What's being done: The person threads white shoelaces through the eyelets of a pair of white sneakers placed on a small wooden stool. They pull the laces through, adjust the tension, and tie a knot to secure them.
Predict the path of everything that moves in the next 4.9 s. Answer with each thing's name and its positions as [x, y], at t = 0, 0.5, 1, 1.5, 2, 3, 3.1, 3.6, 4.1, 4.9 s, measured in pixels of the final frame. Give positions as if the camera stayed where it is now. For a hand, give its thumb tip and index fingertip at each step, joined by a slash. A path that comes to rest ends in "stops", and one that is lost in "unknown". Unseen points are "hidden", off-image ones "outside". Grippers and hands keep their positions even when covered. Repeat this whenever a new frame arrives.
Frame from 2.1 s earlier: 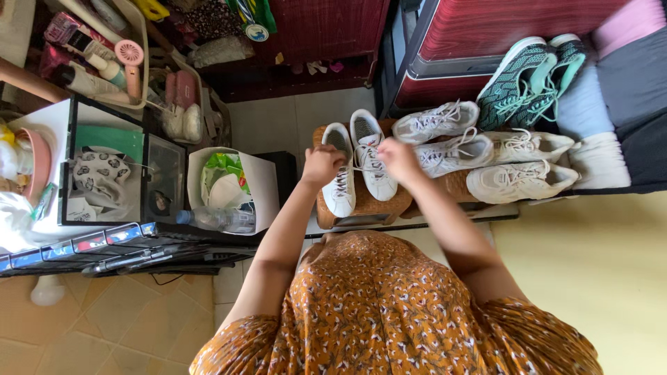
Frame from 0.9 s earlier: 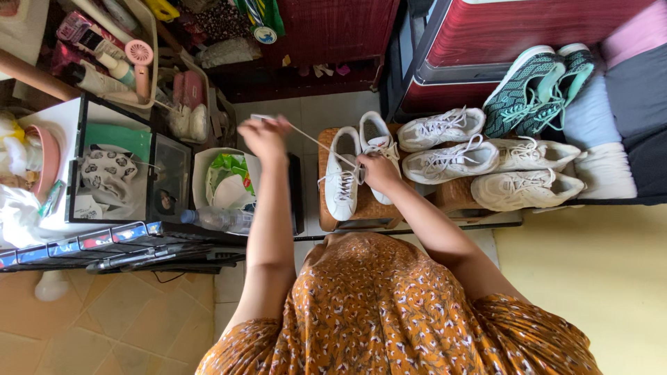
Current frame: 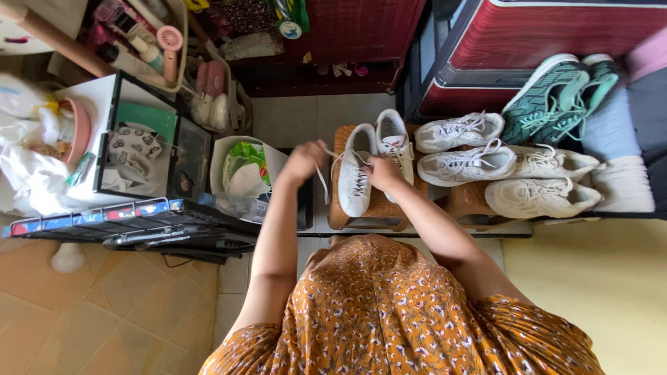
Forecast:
white shoelace: [341, 159] [347, 175] [351, 172] [337, 162] [337, 173] [351, 172] [351, 172] [350, 171] [350, 172] [355, 176]
left hand: [320, 148]/[325, 152] [265, 118]/[277, 127] [346, 162]/[349, 175] [284, 129]/[286, 132] [310, 142]/[309, 142] [343, 169]/[336, 170] [345, 169]/[336, 171] [347, 175]/[337, 176] [348, 174]/[337, 174] [349, 168]/[345, 161]
right hand: [365, 169]/[368, 165] [368, 172]/[369, 159] [364, 172]/[354, 169] stops

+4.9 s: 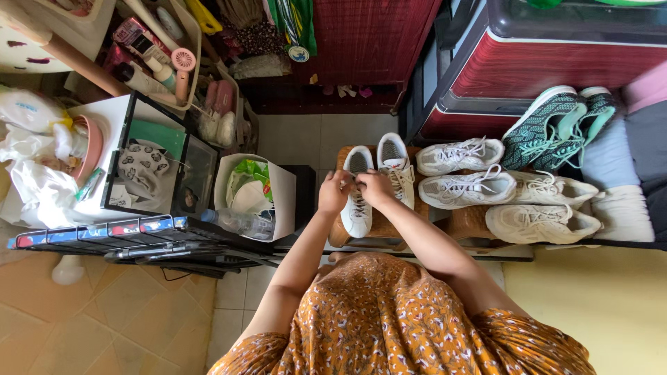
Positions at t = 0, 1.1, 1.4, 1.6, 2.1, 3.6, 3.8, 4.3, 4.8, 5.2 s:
white shoelace: [356, 193] [372, 183] [362, 181] [358, 186] [357, 190] [364, 186] [366, 182] [367, 184] [364, 189] [361, 182]
left hand: [351, 186]/[347, 178] [356, 185]/[360, 177] [362, 171]/[357, 161] [360, 173]/[359, 165] [357, 178]/[357, 174] [357, 154]/[362, 162] [364, 166]/[369, 165] [367, 180]/[361, 178] [357, 166]/[359, 167] [341, 172]/[343, 170]
right hand: [360, 186]/[358, 183] [412, 143]/[413, 140] [380, 162]/[375, 152] [360, 179]/[359, 168] [362, 185]/[362, 179] [380, 157]/[374, 161] [370, 170]/[368, 165] [374, 174]/[372, 169] [370, 181]/[368, 177] [381, 176]/[376, 176]

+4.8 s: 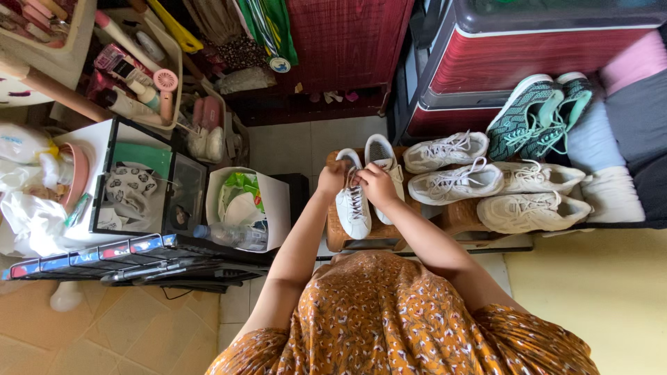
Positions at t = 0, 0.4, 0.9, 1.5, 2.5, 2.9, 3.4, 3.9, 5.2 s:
white sneaker: [352, 196] [347, 195] [352, 195] [346, 188] [353, 179] [352, 175] [353, 174] [359, 176] [338, 239]
white sneaker: [386, 175] [386, 175] [386, 175] [386, 175] [386, 175] [386, 175] [386, 174] [394, 174] [373, 228]
left hand: [346, 166]/[349, 167] [331, 174]/[332, 171] [326, 167]/[332, 159] [354, 168]/[346, 167] [351, 177]/[350, 158] [353, 176]/[343, 152] [351, 177]/[346, 156] [352, 177]/[348, 149] [466, 301]/[455, 277]
right hand: [359, 180]/[357, 176] [370, 174]/[366, 174] [379, 180]/[379, 174] [349, 222]/[352, 202] [357, 160]/[349, 153] [355, 158]/[354, 158] [382, 155]/[380, 151] [391, 167]/[398, 150] [474, 294]/[482, 269]

